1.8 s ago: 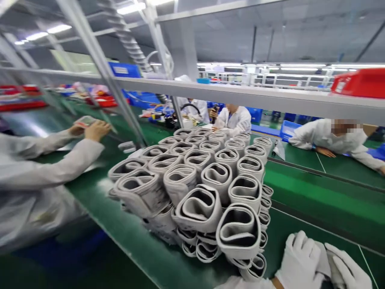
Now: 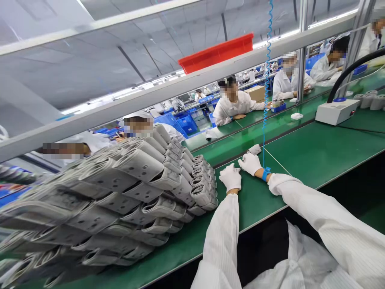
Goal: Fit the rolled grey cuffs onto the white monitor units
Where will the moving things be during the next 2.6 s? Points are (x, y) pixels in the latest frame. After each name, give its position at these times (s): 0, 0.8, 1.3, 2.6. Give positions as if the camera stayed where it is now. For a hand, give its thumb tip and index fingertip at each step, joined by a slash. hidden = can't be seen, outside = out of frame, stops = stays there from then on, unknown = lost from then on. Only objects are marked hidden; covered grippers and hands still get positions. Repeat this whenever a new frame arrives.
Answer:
rolled grey cuff: (235, 165) (229, 164) (227, 165) (229, 169)
left hand: (239, 168)/(233, 166) (232, 163)/(228, 158) (229, 169)/(232, 165) (237, 179)/(233, 174)
right hand: (238, 161)/(243, 160) (236, 164)/(230, 155) (234, 164)/(229, 163) (239, 155)/(238, 146)

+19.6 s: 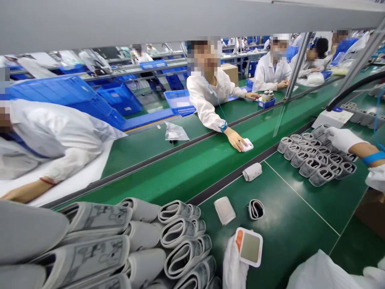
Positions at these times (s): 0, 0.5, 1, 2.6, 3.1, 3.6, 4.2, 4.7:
white monitor unit with orange buttons: (248, 246) (249, 247) (257, 236) (240, 236) (244, 251) (251, 248) (260, 261) outside
left hand: (234, 240)/(239, 233) (238, 240)/(242, 232) (253, 240)/(253, 223) (233, 242)/(219, 230) unknown
right hand: (329, 137)/(327, 134) (330, 141)/(324, 137) (329, 133)/(325, 130) (253, 217)/(243, 200) (260, 251)/(261, 260) (264, 249)/(262, 257) (268, 275)/(260, 255) (257, 244)/(253, 246)

